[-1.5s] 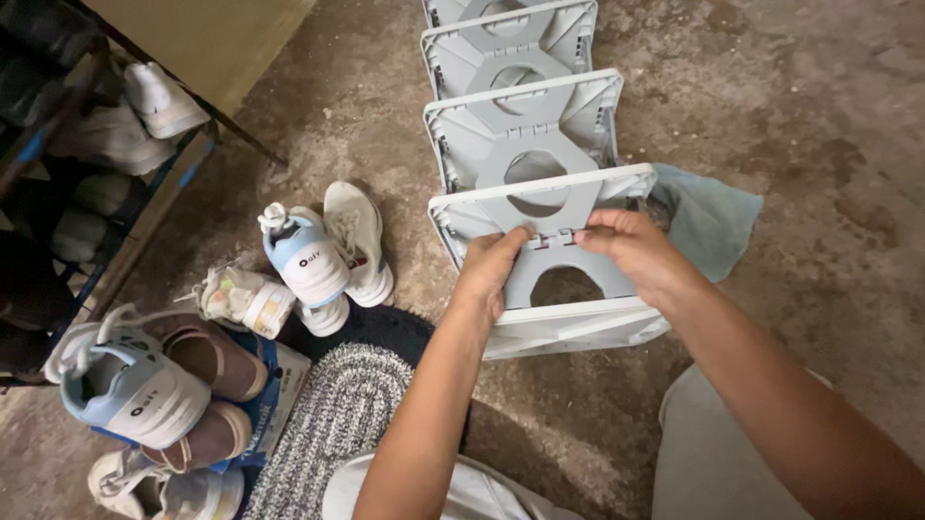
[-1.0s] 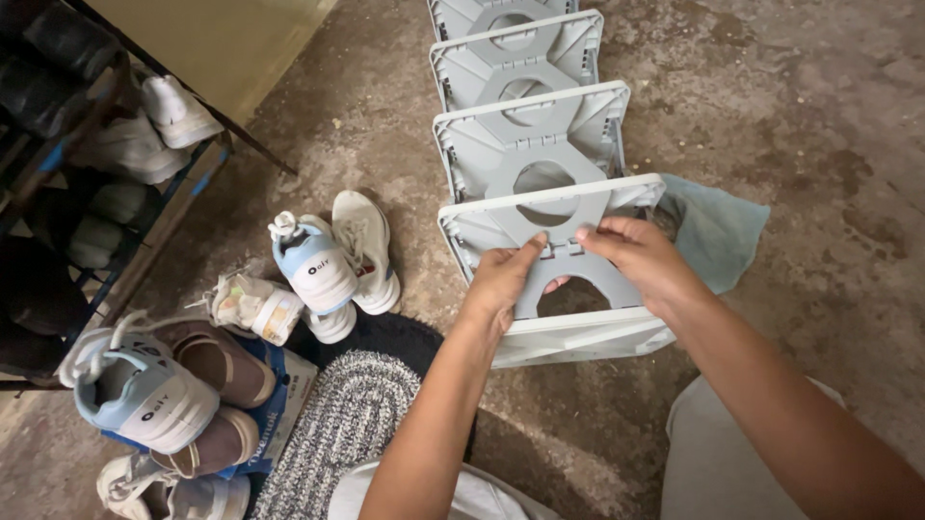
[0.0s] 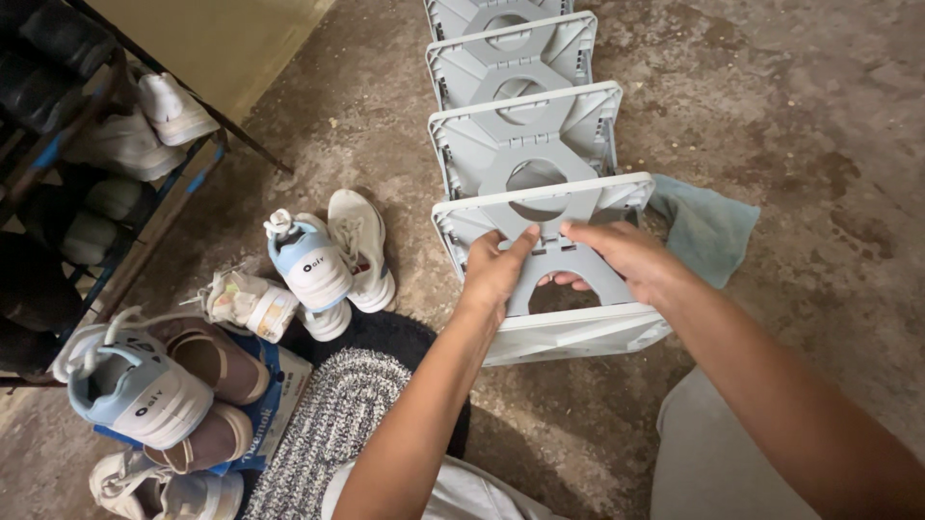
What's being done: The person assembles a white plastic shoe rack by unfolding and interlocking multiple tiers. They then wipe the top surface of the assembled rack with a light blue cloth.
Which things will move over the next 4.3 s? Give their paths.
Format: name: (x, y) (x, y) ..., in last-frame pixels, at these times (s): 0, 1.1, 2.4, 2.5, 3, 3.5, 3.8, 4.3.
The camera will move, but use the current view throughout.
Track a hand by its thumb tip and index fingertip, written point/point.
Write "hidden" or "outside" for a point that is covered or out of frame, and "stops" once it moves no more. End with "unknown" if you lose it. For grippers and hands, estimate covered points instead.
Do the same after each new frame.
left hand: (534, 227)/(530, 233) (517, 228)/(544, 252) (548, 234)/(541, 249) (547, 238)/(541, 246) (535, 229)/(547, 262) (549, 241)/(551, 246) (532, 230)/(532, 246) (533, 226)/(539, 250)
right hand: (567, 226)/(554, 247) (577, 211)/(565, 232) (564, 233)/(554, 240) (564, 233)/(556, 243) (576, 218)/(562, 245) (577, 219)/(558, 239) (578, 218)/(569, 235) (577, 217)/(567, 234)

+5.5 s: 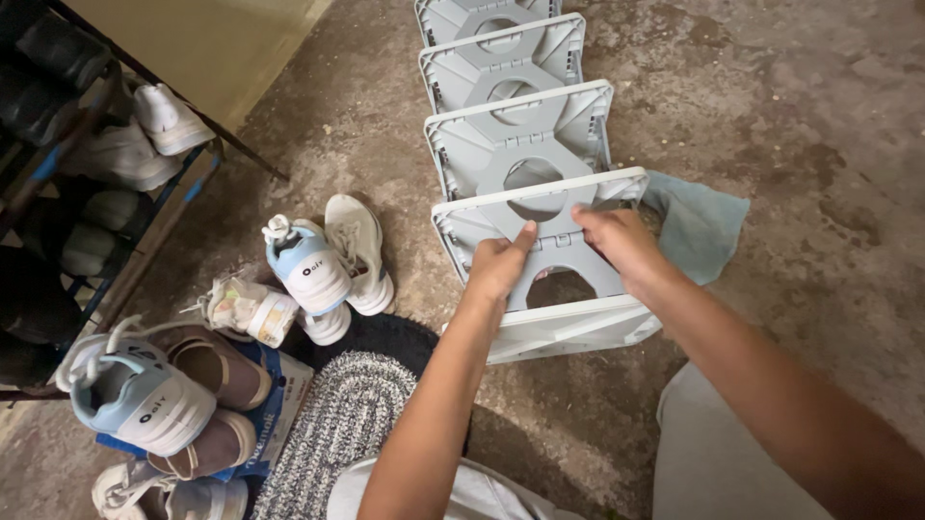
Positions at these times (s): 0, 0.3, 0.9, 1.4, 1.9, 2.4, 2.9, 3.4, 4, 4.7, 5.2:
white and gray plastic folding shoe rack: (525, 147) (526, 147) (526, 147) (524, 141) (525, 152) (547, 128) (492, 163) (532, 177) stops
left hand: (531, 225)/(539, 252) (532, 227)/(541, 247) (525, 229)/(530, 243) (499, 230)/(505, 228) (457, 235)/(436, 240) (450, 187)/(431, 191) (561, 192)/(545, 183) (613, 205)/(616, 199) (515, 250)/(513, 281) (514, 251)/(513, 281) (517, 247)/(529, 271)
right hand: (579, 211)/(566, 228) (575, 216)/(563, 233) (575, 215)/(563, 226) (578, 205)/(574, 208) (602, 195)/(599, 179) (628, 193)/(624, 177) (622, 273)/(613, 251) (648, 288)/(641, 272) (581, 265)/(563, 281) (582, 260)/(568, 264) (578, 261)/(562, 263)

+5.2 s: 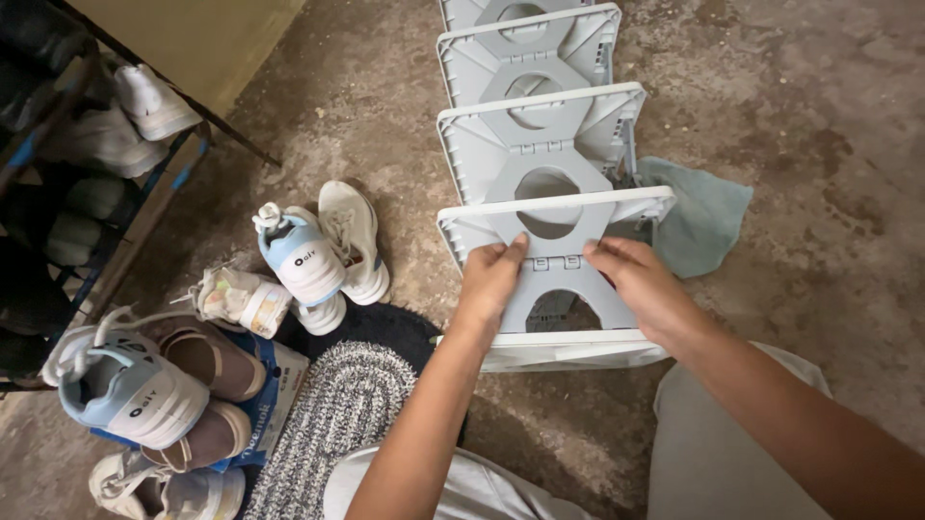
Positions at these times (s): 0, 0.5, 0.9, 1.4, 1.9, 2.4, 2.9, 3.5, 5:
white and gray plastic folding shoe rack: (541, 153) (541, 151) (543, 153) (544, 152) (542, 156) (544, 157) (540, 116) (540, 109) (505, 44)
left hand: (523, 235)/(535, 259) (533, 237)/(541, 259) (534, 239)/(542, 255) (539, 235)/(546, 255) (533, 241)/(534, 260) (419, 135)/(410, 133) (466, 89)/(451, 69) (433, 56)/(428, 46) (354, 152)/(353, 105)
right hand: (587, 250)/(569, 252) (585, 250)/(568, 253) (585, 247)/(573, 250) (585, 247)/(571, 245) (589, 240)/(581, 249) (648, 128)/(672, 81) (604, 85)/(611, 64) (613, 56)/(624, 52) (655, 40)/outside

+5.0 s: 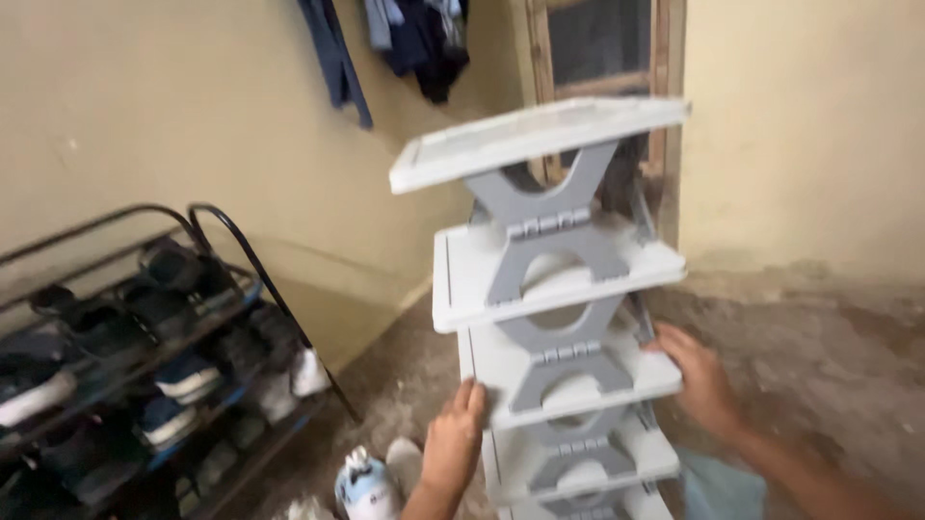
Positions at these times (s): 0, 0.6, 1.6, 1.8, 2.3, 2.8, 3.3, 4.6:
white and gray plastic folding shoe rack: (567, 361) (562, 353) (560, 364) (558, 360) (562, 361) (565, 363) (563, 356) (589, 361)
left hand: (470, 416)/(475, 387) (487, 220)/(485, 215) (468, 195)/(485, 236) (463, 188)/(478, 235) (468, 187)/(493, 237) (465, 186)/(497, 238) (482, 311)/(469, 280) (464, 281)/(453, 238)
right hand: (657, 366)/(648, 344) (627, 202)/(601, 185) (568, 168)/(568, 211) (567, 168)/(567, 206) (575, 164)/(566, 202) (584, 163)/(588, 208) (660, 282)/(629, 257) (676, 234)/(685, 249)

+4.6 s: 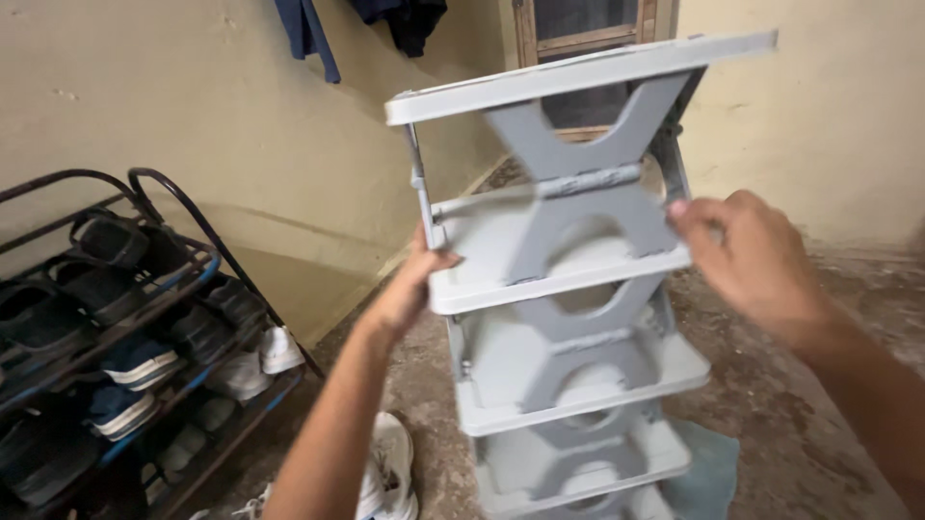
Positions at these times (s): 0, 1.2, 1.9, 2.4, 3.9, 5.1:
white and gray plastic folding shoe rack: (585, 347) (554, 353) (561, 355) (564, 357) (554, 359) (536, 375)
left hand: (455, 262)/(443, 215) (487, 164)/(509, 205) (484, 147)/(506, 202) (511, 315)/(478, 266) (447, 309)/(410, 256) (467, 186)/(479, 239)
right hand: (682, 215)/(688, 231) (605, 152)/(579, 197) (619, 139)/(586, 177) (676, 323)/(644, 257) (650, 279)/(645, 257) (598, 162)/(569, 204)

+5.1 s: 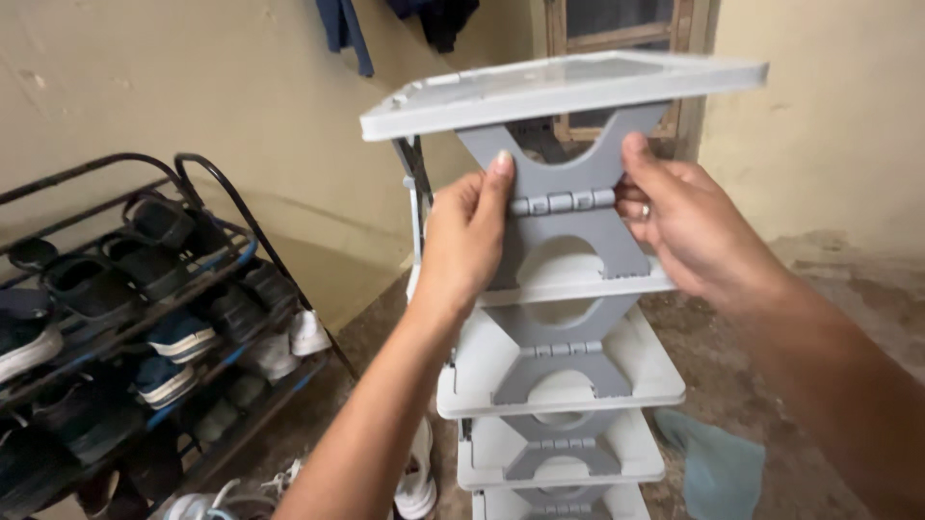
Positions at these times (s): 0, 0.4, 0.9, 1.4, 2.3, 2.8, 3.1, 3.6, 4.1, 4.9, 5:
left hand: (502, 161)/(509, 217) (501, 162)/(518, 206) (531, 334)/(533, 371) (528, 329)/(529, 372) (520, 325)/(527, 372) (513, 323)/(527, 363) (513, 321)/(529, 357) (517, 320)/(530, 364) (519, 326)/(526, 364) (456, 343)/(451, 325) (441, 338)/(420, 319)
right hand: (638, 140)/(604, 183) (636, 132)/(614, 188) (639, 320)/(606, 336) (631, 308)/(605, 328) (637, 321)/(619, 353) (630, 317)/(606, 338) (624, 318)/(606, 351) (633, 318)/(608, 347) (628, 319)/(604, 342) (632, 346)/(600, 345) (627, 352)/(601, 345)

